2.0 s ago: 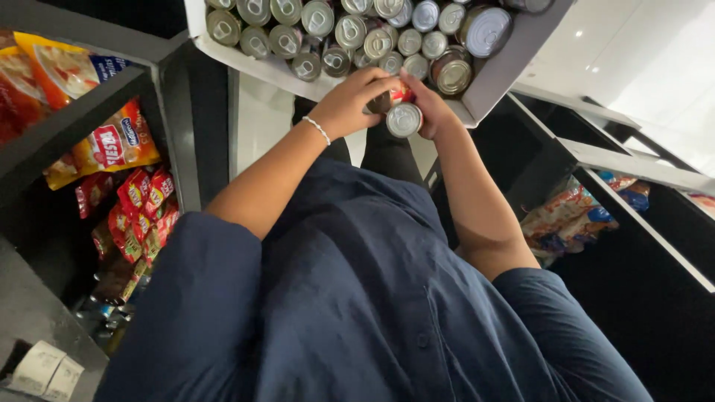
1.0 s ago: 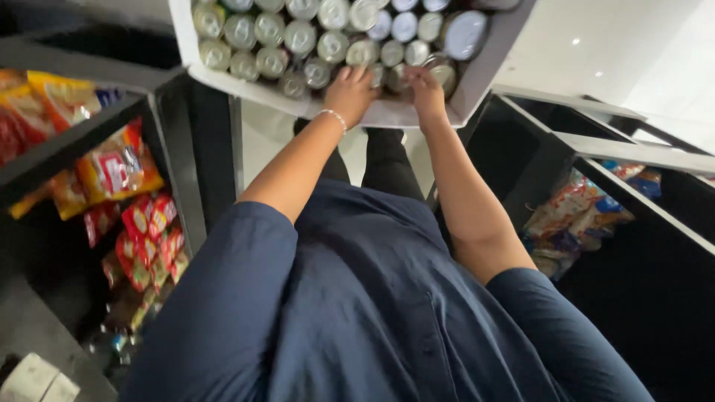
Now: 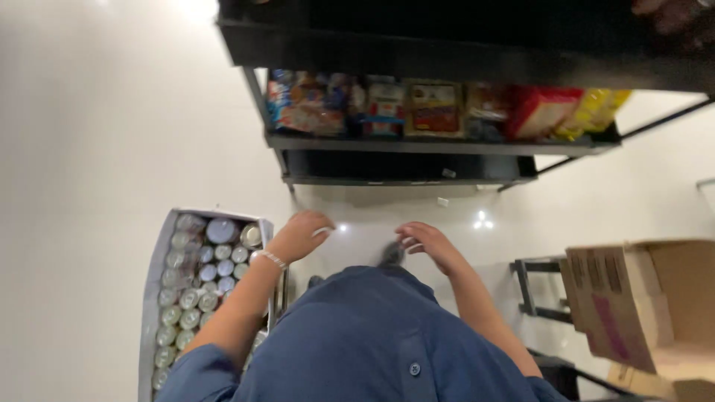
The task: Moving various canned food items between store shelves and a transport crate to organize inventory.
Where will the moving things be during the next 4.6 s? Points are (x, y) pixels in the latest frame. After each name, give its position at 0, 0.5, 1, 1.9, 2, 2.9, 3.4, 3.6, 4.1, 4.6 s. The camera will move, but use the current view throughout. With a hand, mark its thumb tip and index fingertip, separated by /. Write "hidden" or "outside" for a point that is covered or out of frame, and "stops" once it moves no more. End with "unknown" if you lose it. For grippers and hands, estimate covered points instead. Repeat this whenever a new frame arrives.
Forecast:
white and yellow can: hidden hidden outside (282, 156) (278, 216) (177, 288) hidden hidden hidden hidden
left hand: (326, 235)/(331, 230) (431, 169)/(436, 160) outside (295, 164)/(266, 164) (288, 216)/(263, 222) (191, 287)/(177, 277) (263, 193)/(268, 185) (346, 165)/(351, 161) (547, 205)/(556, 205) (649, 87)/(656, 86)
right hand: (409, 227)/(399, 231) (473, 191)/(461, 192) (379, 25)/(378, 8) (327, 149)/(322, 149) (317, 186)/(314, 187) (233, 251)/(234, 248) (288, 204)/(285, 201) (381, 197)/(377, 193) (572, 230)/(566, 226) (658, 145)/(663, 141)

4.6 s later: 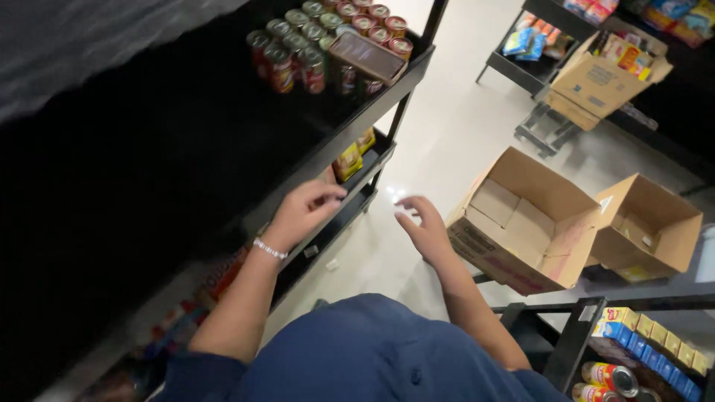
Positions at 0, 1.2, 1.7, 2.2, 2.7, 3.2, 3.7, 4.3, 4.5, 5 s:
smartphone: (366, 56) (299, 71) (241, 172) (249, 173) stops
pair of green and orange cans: hidden (358, 70) (358, 70) (358, 70) (358, 70) (359, 69) (354, 68) (373, 196) (367, 313) outside
pair of red cans: (393, 53) (393, 53) (393, 53) (393, 53) (393, 53) (395, 54) (396, 54) (413, 105) (393, 205) outside
left hand: (335, 206)/(339, 198) (267, 150)/(259, 134) (219, 207)/(207, 192) (290, 176)/(287, 164) (390, 99)/(380, 52) (391, 73)/(367, 43) (382, 78)/(368, 65) (384, 213)/(367, 197) (383, 339)/(360, 320) outside
right hand: (397, 216)/(397, 206) (317, 108)/(319, 55) (270, 174)/(243, 149) (310, 133)/(306, 107) (430, 113)/(432, 100) (387, 80)/(390, 43) (387, 72)/(390, 48) (423, 111)/(409, 81) (404, 214)/(379, 191) outside

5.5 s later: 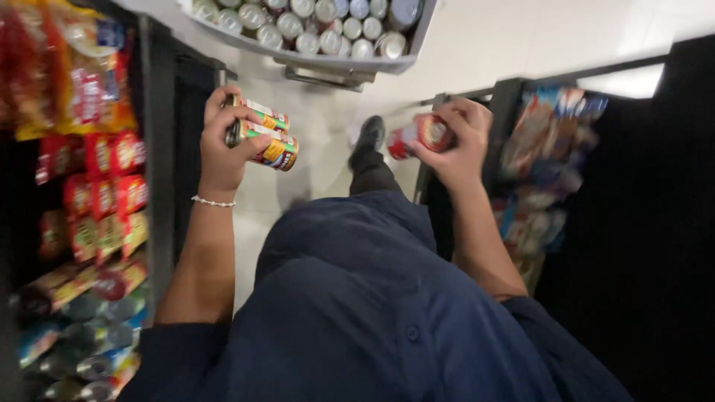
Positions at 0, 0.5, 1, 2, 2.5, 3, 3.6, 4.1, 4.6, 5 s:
pair of green and orange cans: (263, 134) outside outside outside stops
pair of red cans: (421, 136) (405, 11) (389, 16) outside outside (371, 9) (357, 9) (357, 0) (353, 12) (353, 12)
left hand: (265, 139)/(254, 123) (375, 18)/outside (364, 1)/outside outside (348, 28)/(354, 15) outside outside (352, 51)/(359, 40) (347, 46)/(345, 42) (354, 34)/(356, 32)
right hand: (410, 144)/(436, 116) (390, 27)/outside (378, 34)/(385, 7) (368, 1)/outside (356, 15)/outside (358, 24)/(365, 2) (350, 25)/outside (367, 22)/outside (359, 45)/(355, 35) (408, 14)/(406, 7)

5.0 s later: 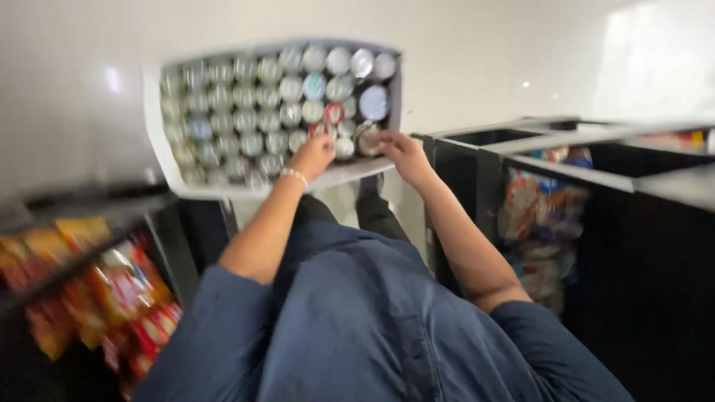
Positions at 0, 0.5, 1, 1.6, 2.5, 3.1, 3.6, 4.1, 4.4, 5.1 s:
left hand: (334, 152)/(335, 146) (348, 207)/(356, 203) (436, 391)/(440, 389) outside outside outside outside outside outside outside

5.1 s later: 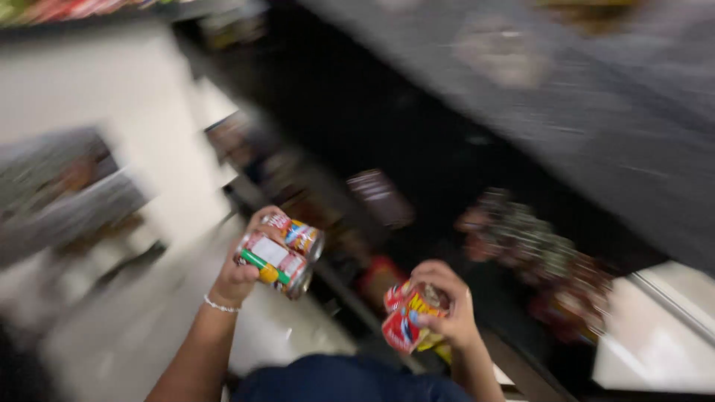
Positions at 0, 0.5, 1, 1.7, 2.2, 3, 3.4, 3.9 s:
pair of red cans: (414, 315) (152, 226) (84, 131) (75, 161) (82, 170) (91, 169) hidden hidden
bunch of sardine cans with silver lids: (280, 254) outside outside outside (0, 164) (13, 149) (67, 120) (92, 131)
left hand: (254, 274)/(281, 243) outside outside outside outside (24, 142)/outside (79, 119)/(64, 112) (94, 137)/(93, 120)
right hand: (420, 320)/(414, 284) (152, 236)/(151, 205) (85, 142)/(80, 121) (78, 169)/(64, 162) (78, 181)/(74, 170) (95, 161)/(94, 155) (104, 130)/(88, 118) (110, 137)/(91, 116)

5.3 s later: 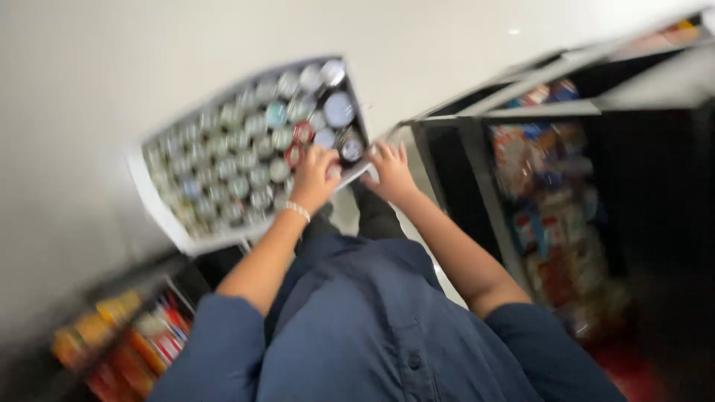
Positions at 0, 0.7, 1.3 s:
left hand: (337, 173)/(335, 156) outside/(444, 396) outside
right hand: (364, 178)/(364, 150) outside outside

